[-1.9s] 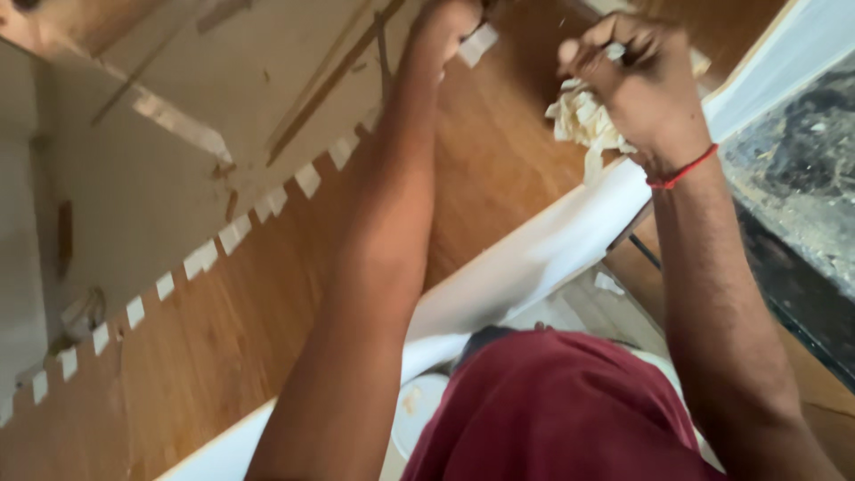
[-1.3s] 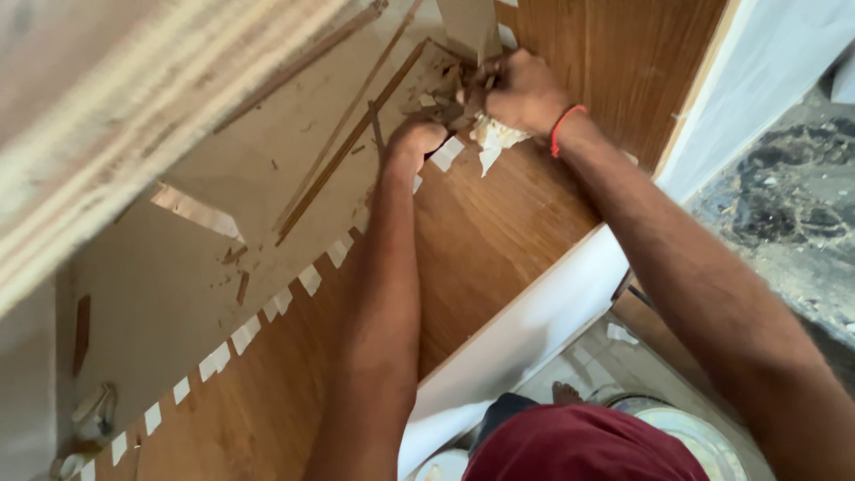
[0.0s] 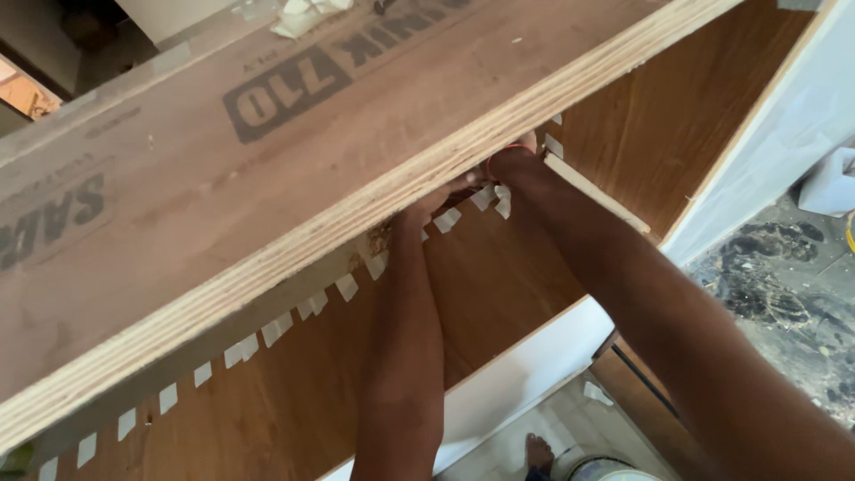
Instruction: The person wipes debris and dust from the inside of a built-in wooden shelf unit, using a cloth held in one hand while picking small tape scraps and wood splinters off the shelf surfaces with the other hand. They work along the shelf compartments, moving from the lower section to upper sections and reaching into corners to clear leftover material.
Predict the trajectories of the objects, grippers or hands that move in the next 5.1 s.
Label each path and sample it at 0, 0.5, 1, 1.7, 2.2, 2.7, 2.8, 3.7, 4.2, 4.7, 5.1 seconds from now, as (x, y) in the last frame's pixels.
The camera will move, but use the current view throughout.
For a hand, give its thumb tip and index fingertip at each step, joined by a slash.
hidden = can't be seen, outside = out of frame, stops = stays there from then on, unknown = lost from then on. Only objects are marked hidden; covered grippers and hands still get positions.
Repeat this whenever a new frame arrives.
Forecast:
crumpled wad of masking tape: (502, 196) (504, 199) (503, 199) (516, 167) (562, 234) (560, 230) (557, 229) (554, 240) (555, 232) (554, 237) (551, 241)
small masking tape strip: (482, 199) (482, 199) (481, 192) (482, 195) (486, 196) (525, 207) (519, 195) (519, 215) (518, 214) (516, 217) (513, 223)
small masking tape strip: (446, 220) (446, 220) (446, 220) (446, 220) (446, 220) (446, 220) (446, 220) hidden hidden (475, 182) (494, 178)
left hand: (477, 172)/(459, 147) (490, 183)/(492, 173) (491, 180)/(494, 171) (480, 177)/(483, 165) (476, 191)/(469, 205) (470, 202)/(474, 197) (474, 194)/(475, 193) (486, 186)/(486, 184) (472, 188)/(479, 181) (470, 170)/(458, 158) (459, 164)/(449, 154)
right hand: (472, 155)/(471, 118) (498, 150)/(502, 146) (501, 147)/(510, 147) (521, 117)/(514, 129) (548, 182)/(549, 194) (528, 185)/(548, 193) (525, 188)/(550, 193) (520, 199)/(541, 206) (522, 196)/(541, 201) (520, 198)/(535, 202) (517, 206)/(533, 207)

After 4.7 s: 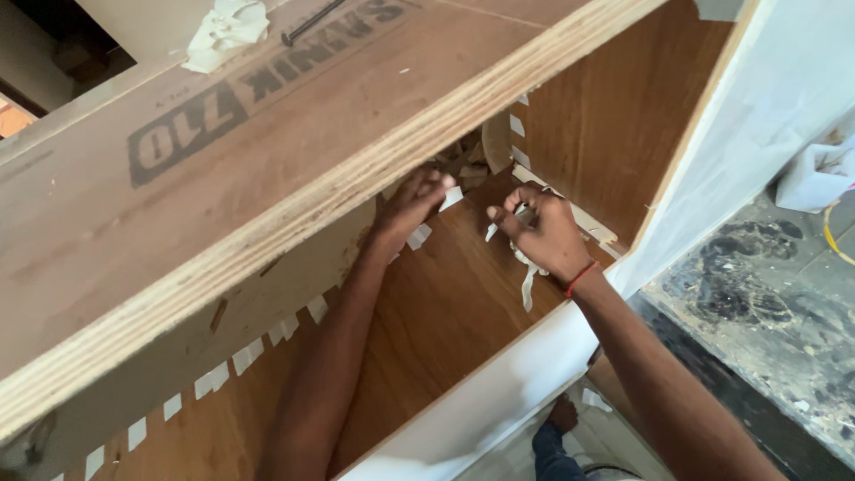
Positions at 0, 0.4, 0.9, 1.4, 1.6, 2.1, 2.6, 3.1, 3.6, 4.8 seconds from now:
crumpled wad of masking tape: (529, 251) (526, 255) (517, 243) (522, 259) (515, 264) (514, 268) (517, 254) (511, 257) stops
small masking tape strip: (452, 196) (468, 193) (495, 187) hidden hidden hidden hidden hidden hidden hidden
small masking tape strip: (418, 237) (418, 237) (420, 236) (421, 235) (440, 240) (475, 262) hidden hidden hidden hidden
small masking tape strip: hidden hidden hidden (389, 261) (394, 256) (409, 245) (423, 233) (426, 228) (420, 230) (415, 217)
left hand: (447, 184)/(436, 172) (438, 178)/(428, 169) (498, 194)/(490, 156) (423, 231)/(423, 223) (445, 239)/(431, 226) (458, 245)/(446, 204) (414, 234)/(403, 242) (407, 245)/(415, 232) (407, 233)/(414, 223) (407, 222)/(402, 210)
right hand: (492, 212)/(509, 215) (491, 221)/(508, 220) (483, 225)/(501, 165) (500, 222)/(508, 232) (486, 235)/(482, 224) (482, 257)/(478, 254) (503, 246)/(503, 233) (498, 247)/(486, 230) stops

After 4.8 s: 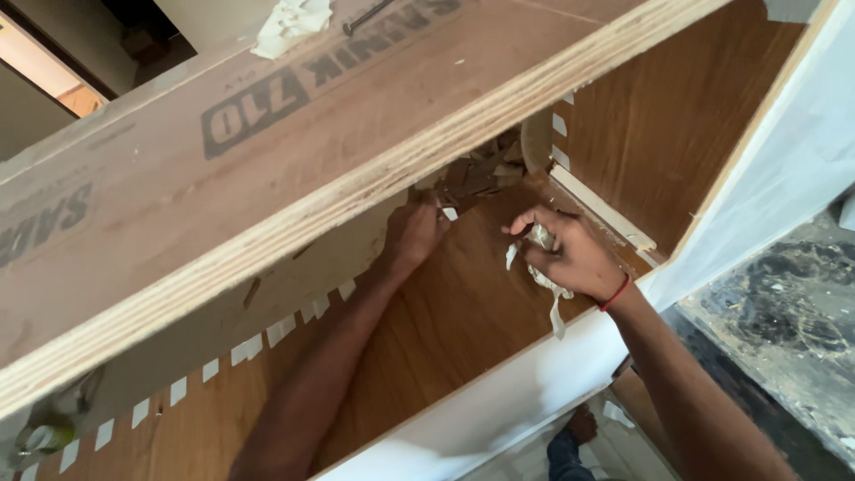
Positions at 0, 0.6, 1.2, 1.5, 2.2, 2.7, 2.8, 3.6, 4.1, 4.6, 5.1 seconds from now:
crumpled wad of masking tape: (544, 261) (542, 259) (542, 255) (547, 258) (475, 251) (520, 229) (530, 228) (500, 196) (505, 206) (500, 207) (496, 209)
left hand: (440, 218)/(436, 205) (437, 191)/(438, 192) (430, 207)/(427, 183) (425, 205)/(424, 183) (447, 209)/(449, 193) (428, 221)/(426, 194) (416, 216)/(413, 231) (403, 253)/(410, 241) (412, 249)/(406, 229) (407, 229)/(406, 209) (412, 242)/(424, 215)
right hand: (528, 251)/(515, 231) (523, 250)/(510, 232) (526, 253)/(514, 234) (532, 251)/(520, 230) (453, 217)/(451, 198) (515, 188)/(504, 196) (526, 176)/(511, 187) (457, 166)/(448, 144) (469, 162)/(465, 139) (478, 170)/(476, 146) (455, 155)/(452, 141)

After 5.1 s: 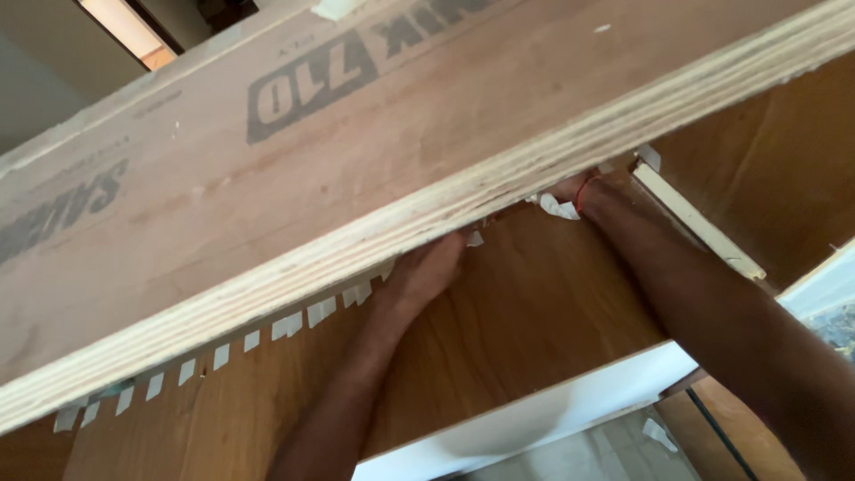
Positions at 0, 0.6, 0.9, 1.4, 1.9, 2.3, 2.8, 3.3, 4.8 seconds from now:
crumpled wad of masking tape: (557, 206) (567, 223) (560, 229) (557, 227) (538, 203) (522, 204) (540, 192) (537, 208) (531, 180)
small masking tape strip: (474, 239) hidden hidden hidden (463, 221) (463, 215) (472, 204) hidden hidden
left hand: (462, 236)/(479, 208) (415, 220)/(416, 206) (430, 222)/(427, 204) (436, 215)/(424, 195) (464, 215)/(452, 185) (464, 209)/(459, 199) (418, 194)/(415, 187) (440, 220)/(437, 215) (426, 246)/(433, 261)
right hand: (518, 143)/(516, 127) (556, 122)/(526, 124) (556, 132)/(527, 136) (520, 163)/(511, 159) (504, 176)/(503, 162) (483, 193)/(479, 191) (498, 183)/(496, 168) (465, 214)/(473, 208) (495, 156)/(497, 148)

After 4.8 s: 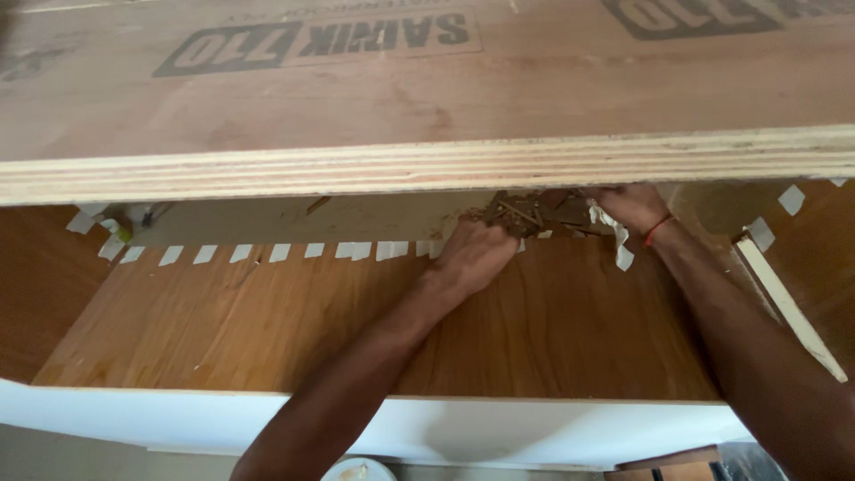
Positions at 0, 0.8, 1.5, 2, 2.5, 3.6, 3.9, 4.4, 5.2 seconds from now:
crumpled wad of masking tape: (607, 222) (599, 237) (598, 246) (601, 256) (573, 249) (575, 226) (568, 225) (577, 260) (533, 251)
small masking tape strip: (520, 244) (511, 236) (505, 230) (507, 227) hidden hidden hidden hidden hidden
small masking tape strip: (470, 250) (470, 250) (470, 250) (470, 250) (470, 250) (471, 246) (471, 246) (473, 223) hidden
left hand: (497, 239)/(496, 256) (493, 253)/(493, 264) (498, 215)/(501, 200) (502, 213)/(501, 189) (486, 190)/(481, 183) (469, 256)/(465, 266) (448, 261)/(456, 255) (464, 218)/(462, 211) (463, 231)/(467, 223)
right hand: (585, 186)/(587, 180) (562, 192)/(563, 176) (562, 200)/(564, 180) (536, 226)/(537, 183) (505, 232)/(511, 227) (538, 174)/(542, 162) (529, 176)/(533, 156) (491, 241)/(493, 215) (471, 230)/(477, 218)

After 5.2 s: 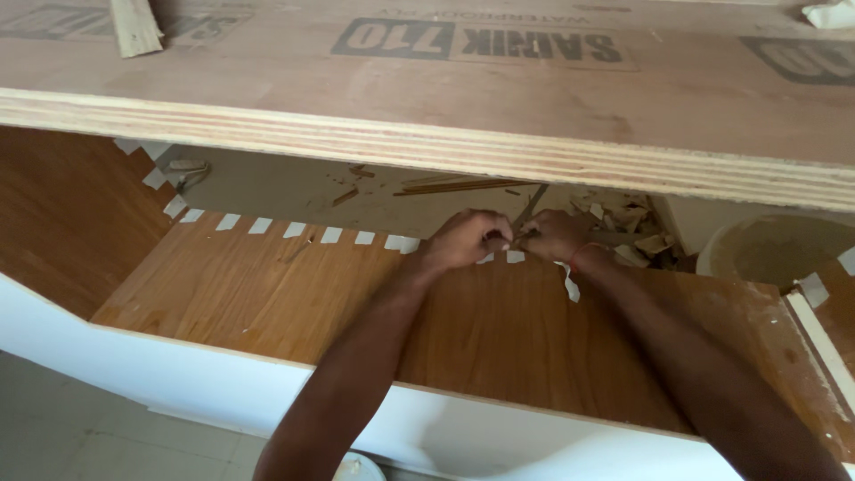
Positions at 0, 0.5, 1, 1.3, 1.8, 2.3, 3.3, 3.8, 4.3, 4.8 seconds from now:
crumpled wad of masking tape: (568, 275) (595, 254) (587, 257) (595, 265) (571, 257) (576, 250) (570, 257) (573, 262) (565, 236) (564, 243)
small masking tape strip: (485, 258) (485, 258) (485, 258) (485, 258) (485, 258) (480, 252) (485, 239) hidden hidden hidden
left hand: (505, 245)/(509, 238) (504, 247)/(507, 250) (501, 251)/(496, 260) (500, 248)/(498, 255) (512, 223)/(512, 216) (468, 250)/(472, 251) (473, 223)/(475, 240) (498, 244)/(497, 239) (496, 193)/(496, 186) (458, 251)/(454, 256)
right hand: (509, 246)/(515, 234) (567, 206)/(564, 200) (544, 208)/(546, 203) (534, 224)/(536, 220) (517, 231)/(516, 226) (540, 217)/(534, 214) (521, 220)/(522, 212) (513, 221)/(517, 207) (541, 203)/(537, 199) (537, 202)/(531, 205)

